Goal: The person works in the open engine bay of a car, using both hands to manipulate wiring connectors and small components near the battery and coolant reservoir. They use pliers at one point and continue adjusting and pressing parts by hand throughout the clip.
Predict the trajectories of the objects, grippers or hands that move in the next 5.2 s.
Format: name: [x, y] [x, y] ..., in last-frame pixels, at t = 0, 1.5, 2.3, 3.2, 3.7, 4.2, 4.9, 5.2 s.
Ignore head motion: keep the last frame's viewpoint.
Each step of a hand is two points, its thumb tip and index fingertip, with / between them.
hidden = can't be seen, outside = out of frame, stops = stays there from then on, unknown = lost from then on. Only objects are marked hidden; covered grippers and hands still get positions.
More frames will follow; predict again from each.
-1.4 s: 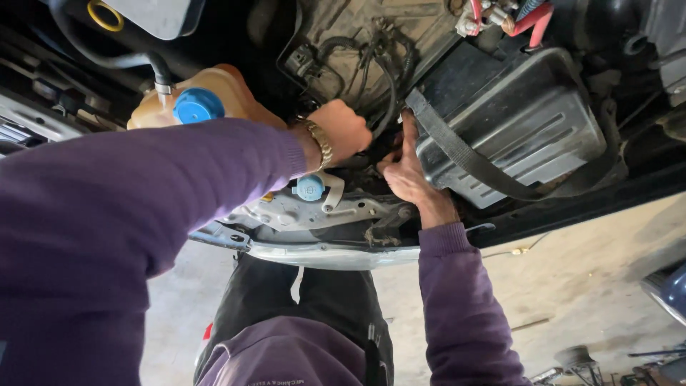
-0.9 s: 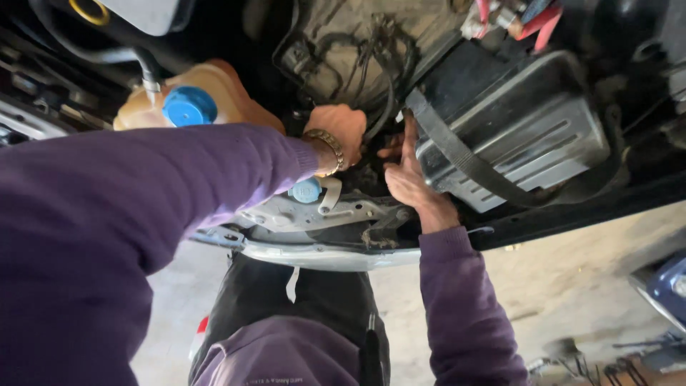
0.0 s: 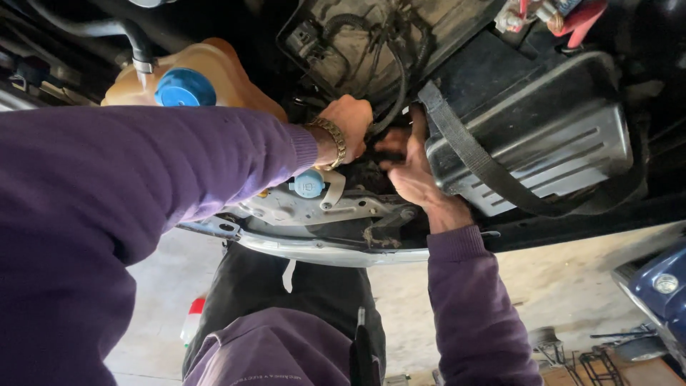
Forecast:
right hand: [393, 174]/[411, 108] [387, 164]/[414, 108] [382, 165]/[423, 107] [394, 172]/[412, 113] [389, 177]/[395, 112] [383, 173]/[413, 117] [383, 133]/[373, 148] [383, 134]/[370, 145]

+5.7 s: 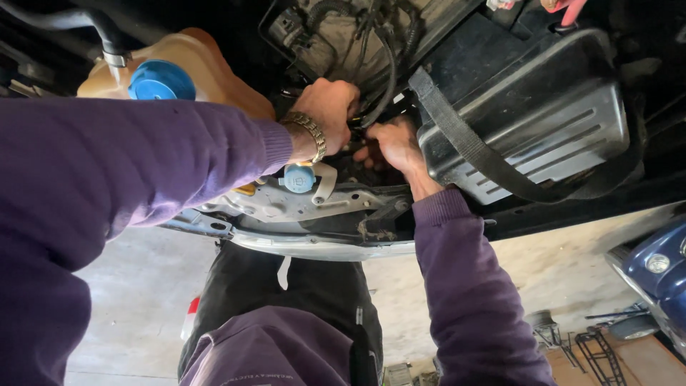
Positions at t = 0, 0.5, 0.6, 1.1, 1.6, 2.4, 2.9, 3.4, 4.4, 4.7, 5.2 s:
left hand: [340, 129]/[346, 117] [339, 130]/[343, 124] [343, 126]/[347, 124] [355, 131]/[346, 122] [339, 129]/[338, 121] [346, 134]/[336, 124] [333, 125]/[337, 121] [335, 126]/[331, 117] [338, 135]/[329, 125] [337, 136]/[328, 124] [340, 130]/[335, 117]
right hand: [368, 129]/[361, 135] [365, 130]/[368, 131] [365, 132]/[363, 139] [359, 137]/[363, 140] [360, 122]/[358, 126] [354, 122]/[349, 125] [352, 128]/[351, 129] [360, 128]/[354, 123] [355, 119]/[349, 129] [355, 123]/[347, 132] [355, 128]/[351, 129]

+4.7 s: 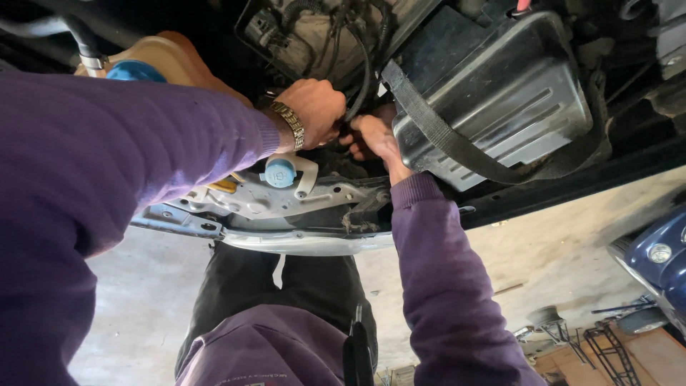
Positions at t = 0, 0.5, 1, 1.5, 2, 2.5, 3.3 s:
left hand: [332, 133]/[323, 122] [334, 127]/[329, 115] [336, 114]/[324, 109] [341, 124]/[327, 114] [333, 130]/[326, 118] [331, 125]/[327, 119] [340, 136]/[328, 123]
right hand: [351, 121]/[343, 132] [350, 125]/[346, 127] [351, 126]/[349, 130] [352, 125]/[351, 130] [350, 127]/[344, 123] [357, 122]/[361, 124] [356, 124]/[349, 125]

